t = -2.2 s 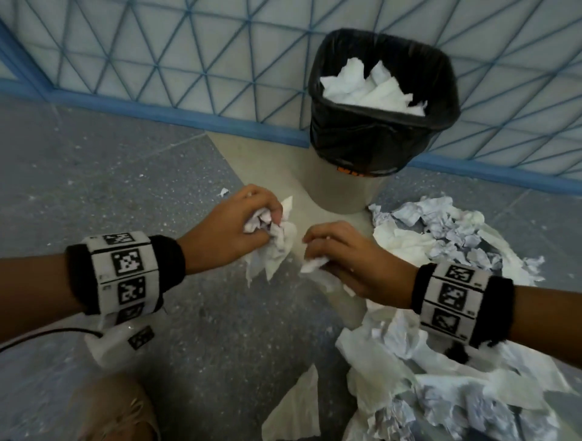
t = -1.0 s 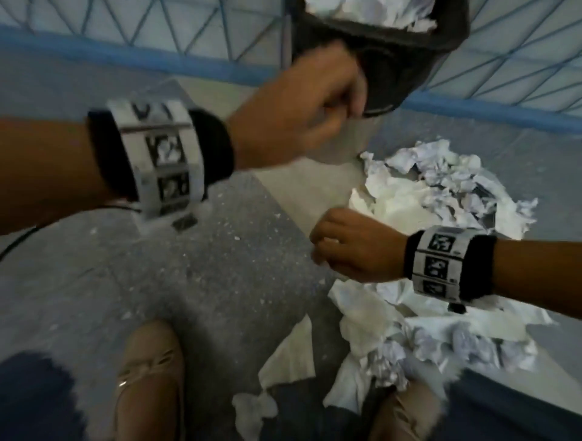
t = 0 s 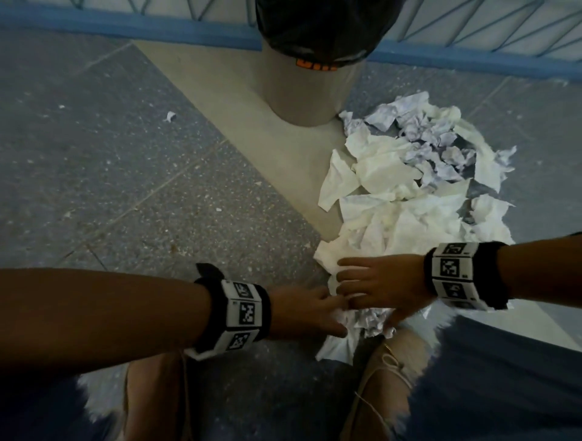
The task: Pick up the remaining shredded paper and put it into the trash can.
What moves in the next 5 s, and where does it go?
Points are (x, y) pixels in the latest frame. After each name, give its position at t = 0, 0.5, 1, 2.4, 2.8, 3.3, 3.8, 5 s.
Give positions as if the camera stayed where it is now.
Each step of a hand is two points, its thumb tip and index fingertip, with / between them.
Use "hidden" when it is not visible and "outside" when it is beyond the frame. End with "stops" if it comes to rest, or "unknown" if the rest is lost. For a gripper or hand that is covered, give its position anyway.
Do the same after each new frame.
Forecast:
bunch of torn white paper: (359, 323) (351, 305) (319, 136) outside hidden hidden hidden hidden
large bunch of torn white paper: hidden hidden hidden (391, 214) (391, 214) (391, 214) (393, 225) (364, 197)
left hand: (319, 322)/(345, 325) (312, 328)/(308, 333) (301, 149)/(300, 132) outside (340, 132)/(365, 134) (318, 236)/(320, 230) (347, 245)/(347, 243) (334, 216)/(340, 210)
right hand: (390, 335)/(357, 301) (383, 314)/(361, 297) (331, 147)/(335, 138) outside (441, 72)/(430, 68) (434, 321)/(411, 320) (438, 314)/(401, 290) (392, 192)/(386, 175)

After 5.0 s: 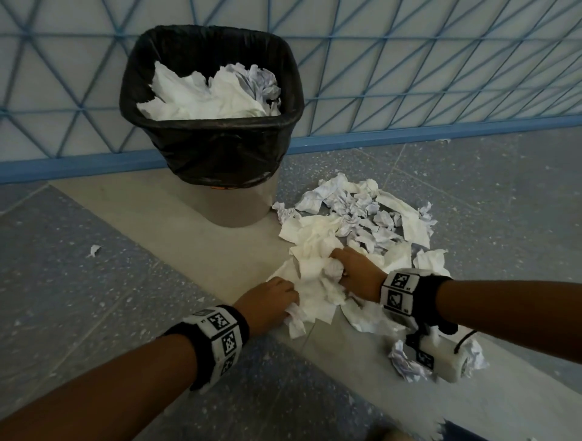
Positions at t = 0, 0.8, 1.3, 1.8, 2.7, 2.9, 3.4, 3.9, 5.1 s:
large bunch of torn white paper: (314, 282) (272, 35) (223, 99) (224, 102) (209, 106) (209, 106) (209, 106) (209, 106) hidden
crumpled white paper wad: hidden (305, 238) (305, 238) (305, 238) (305, 238) (316, 249) (308, 236) (294, 238) (246, 61)
crumpled white paper piece: hidden hidden hidden hidden hidden hidden (314, 271) (314, 266) (314, 33)
left hand: (287, 314)/(293, 304) (216, 45)/(216, 12) (185, 95)/(187, 102) (198, 89)/(219, 97) (276, 253)/(302, 229) (281, 261)/(290, 251) (284, 258)/(286, 253) (287, 251)/(283, 245) (249, 70)/(233, 29)
right hand: (336, 275)/(327, 257) (311, 25)/outside (240, 111)/(241, 96) (231, 99)/(226, 106) (323, 251)/(311, 240) (338, 229)/(330, 227) (327, 281)/(308, 256) (335, 276)/(320, 269) (330, 37)/(336, 6)

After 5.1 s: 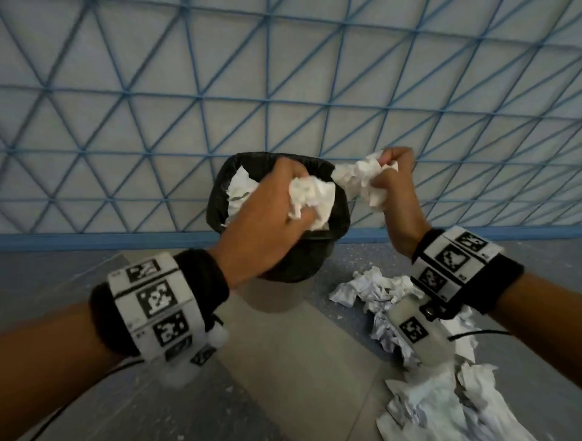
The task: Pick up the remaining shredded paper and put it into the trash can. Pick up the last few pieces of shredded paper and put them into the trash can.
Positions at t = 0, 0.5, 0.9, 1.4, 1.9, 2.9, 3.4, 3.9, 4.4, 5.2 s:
crumpled white paper wad: (311, 198) (269, 203) (275, 211) (277, 209) (280, 207) hidden hidden hidden hidden hidden
crumpled white paper piece: (364, 179) (289, 210) hidden hidden hidden hidden hidden hidden hidden hidden
bunch of crumpled paper scraps: (373, 293) (373, 293) (373, 293) (373, 293) (373, 293) (383, 281) (342, 303) (384, 297) (322, 325) (292, 164)
left hand: (313, 206)/(307, 183) (254, 209)/(251, 193) (263, 225)/(259, 225) (342, 196)/(332, 200) (359, 310)/(372, 288) (359, 324)/(363, 311) (337, 335)/(358, 313) (369, 364)/(381, 343) (321, 351)/(331, 346) (284, 160)/(274, 140)
right hand: (376, 182)/(382, 164) (297, 209)/(286, 209) (281, 229)/(282, 230) (377, 177)/(369, 182) (412, 280)/(397, 270) (391, 287)/(390, 279) (344, 310)/(325, 282) (394, 295)/(384, 289) (317, 316)/(314, 309) (302, 186)/(308, 156)

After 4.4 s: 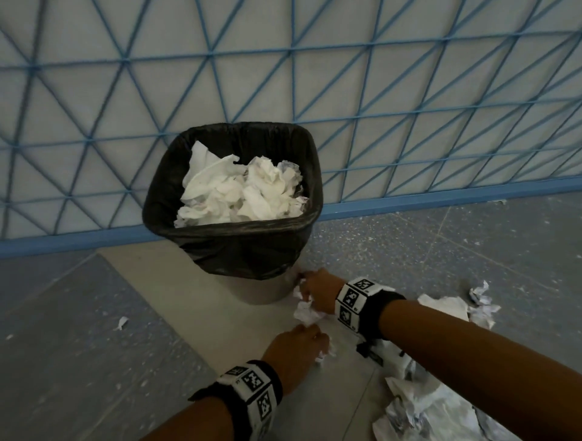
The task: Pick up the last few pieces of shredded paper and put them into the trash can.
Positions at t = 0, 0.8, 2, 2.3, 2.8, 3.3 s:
bunch of crumpled paper scraps: (311, 316) (238, 136) (228, 182) stops
torn white sheet with scraps: hidden (444, 328) (444, 328) (444, 328) (441, 324) (386, 297)
left hand: (311, 346)/(324, 337) (226, 132)/(212, 105) (380, 181)/(393, 156) (400, 310)/(409, 311) (417, 365)/(423, 331) (382, 338)/(395, 322)
right hand: (308, 304)/(305, 296) (256, 163)/(260, 122) (408, 187)/(389, 184) (493, 291)/(474, 270) (463, 319)/(443, 294) (396, 317)/(387, 287)

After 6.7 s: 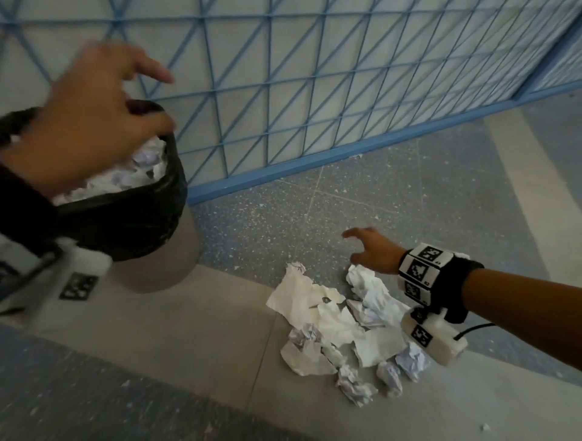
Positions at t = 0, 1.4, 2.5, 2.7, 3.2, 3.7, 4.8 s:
torn white paper wad: (305, 305) (10, 43) (99, 172) (86, 170) hidden hidden hidden
bunch of crumpled white paper: (375, 300) (146, 98) (127, 161) (130, 157) stops
crumpled white paper scraps: (309, 355) (309, 355) (309, 355) (309, 355) (309, 355) (310, 344) (339, 360)
left hand: (191, 149)/(180, 106) (42, 66)/outside (92, 194)/(92, 186) (54, 139)/(69, 127) (302, 352)/(316, 306) (305, 332)/(320, 313) (343, 368)/(335, 365)
right hand: (347, 261)/(343, 234) (148, 91)/(145, 55) (115, 185)/(127, 181) (137, 136)/(118, 130) (363, 359)/(373, 299) (344, 416)/(346, 346) (356, 342)/(358, 337)

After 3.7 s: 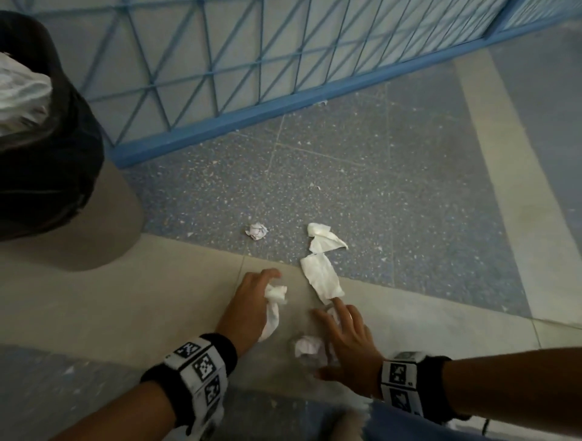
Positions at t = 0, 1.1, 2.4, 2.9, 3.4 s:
crumpled white paper scraps: (273, 307) (304, 319) outside outside outside
white paper strip with crumpled scraps: (322, 277) (313, 273) outside outside outside
left hand: (267, 296)/(283, 275) (307, 327)/(300, 324) outside outside outside
right hand: (309, 371)/(311, 305) (320, 301)/(323, 295) outside outside outside

